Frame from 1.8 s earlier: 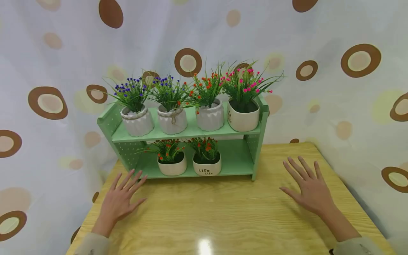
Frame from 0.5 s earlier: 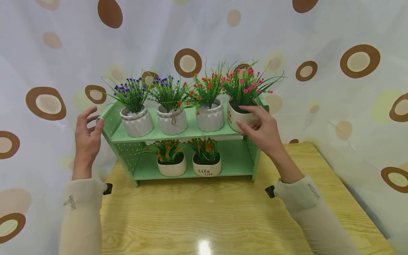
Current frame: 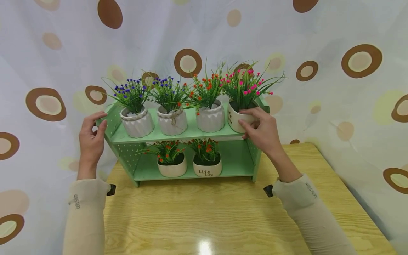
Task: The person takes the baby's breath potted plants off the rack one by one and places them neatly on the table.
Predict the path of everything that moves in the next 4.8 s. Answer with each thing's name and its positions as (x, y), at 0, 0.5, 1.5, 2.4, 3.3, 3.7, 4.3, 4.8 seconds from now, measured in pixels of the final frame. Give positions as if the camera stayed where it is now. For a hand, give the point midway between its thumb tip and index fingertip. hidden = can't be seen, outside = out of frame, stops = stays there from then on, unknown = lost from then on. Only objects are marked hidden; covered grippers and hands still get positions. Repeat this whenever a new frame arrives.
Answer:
pink flowers in cream oval pot: (244, 108) (243, 108) (251, 121) (267, 166) (287, 159) (291, 152) (281, 152) (274, 155)
right hand: (242, 118) (243, 118) (255, 134) (271, 181) (288, 173) (291, 162) (280, 160) (273, 161)

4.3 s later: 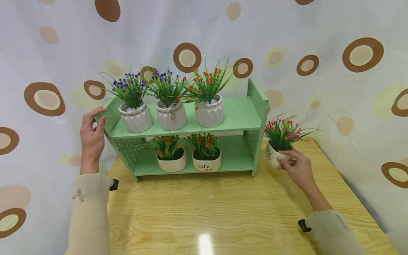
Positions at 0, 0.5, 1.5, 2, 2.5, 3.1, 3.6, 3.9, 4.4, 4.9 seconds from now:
pink flowers in cream oval pot: (280, 147) (274, 150) (271, 153) (273, 154) (268, 149) stops
right hand: (280, 155) (272, 156) (271, 160) (272, 159) (274, 148) (227, 113) (216, 107) (217, 108) (218, 109) (225, 110)

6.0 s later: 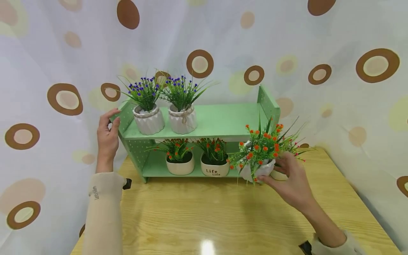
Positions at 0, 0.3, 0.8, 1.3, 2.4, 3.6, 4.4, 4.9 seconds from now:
orange flowers in white ribbed pot: (259, 159) (262, 176) (275, 178) (309, 165) (319, 153) (310, 161) stops
right hand: (268, 167) (270, 182) (281, 181) (311, 171) (320, 159) (314, 165) stops

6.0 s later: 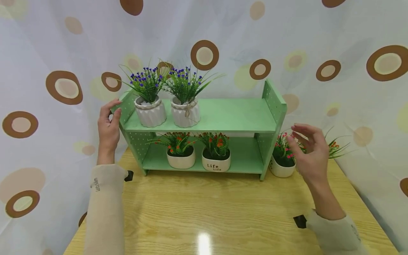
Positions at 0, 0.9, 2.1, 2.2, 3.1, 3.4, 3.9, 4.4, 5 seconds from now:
purple flowers in white ribbed pot with twine bow: (185, 103) (185, 103) (185, 103) (185, 103) (191, 102) (196, 103) (209, 105) (229, 108) (254, 123)
right hand: (293, 131) (197, 106) (194, 107) (194, 107) (200, 103) (204, 104) (217, 108) (238, 110) (261, 131)

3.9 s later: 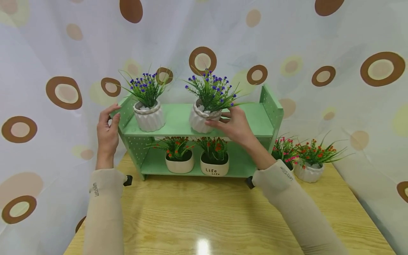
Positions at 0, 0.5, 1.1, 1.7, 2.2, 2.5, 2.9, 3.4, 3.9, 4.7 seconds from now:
purple flowers in white ribbed pot with twine bow: (207, 109) (227, 112) (252, 127) (265, 140) (276, 153) (281, 160) (289, 173) (291, 183) (292, 187) (291, 191)
right hand: (215, 112) (236, 114) (258, 134) (273, 154) (283, 154) (289, 161) (294, 172) (299, 183) (299, 187) (296, 189)

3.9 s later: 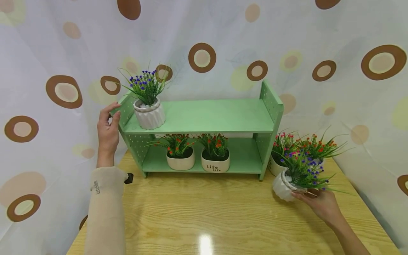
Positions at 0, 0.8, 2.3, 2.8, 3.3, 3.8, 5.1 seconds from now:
purple flowers in white ribbed pot: (149, 104) (149, 104) (149, 104) (149, 104) (149, 104) (148, 105) (161, 109)
right hand: (300, 182) (297, 185) (303, 165) (233, 130) (173, 113) (160, 113) (171, 117)

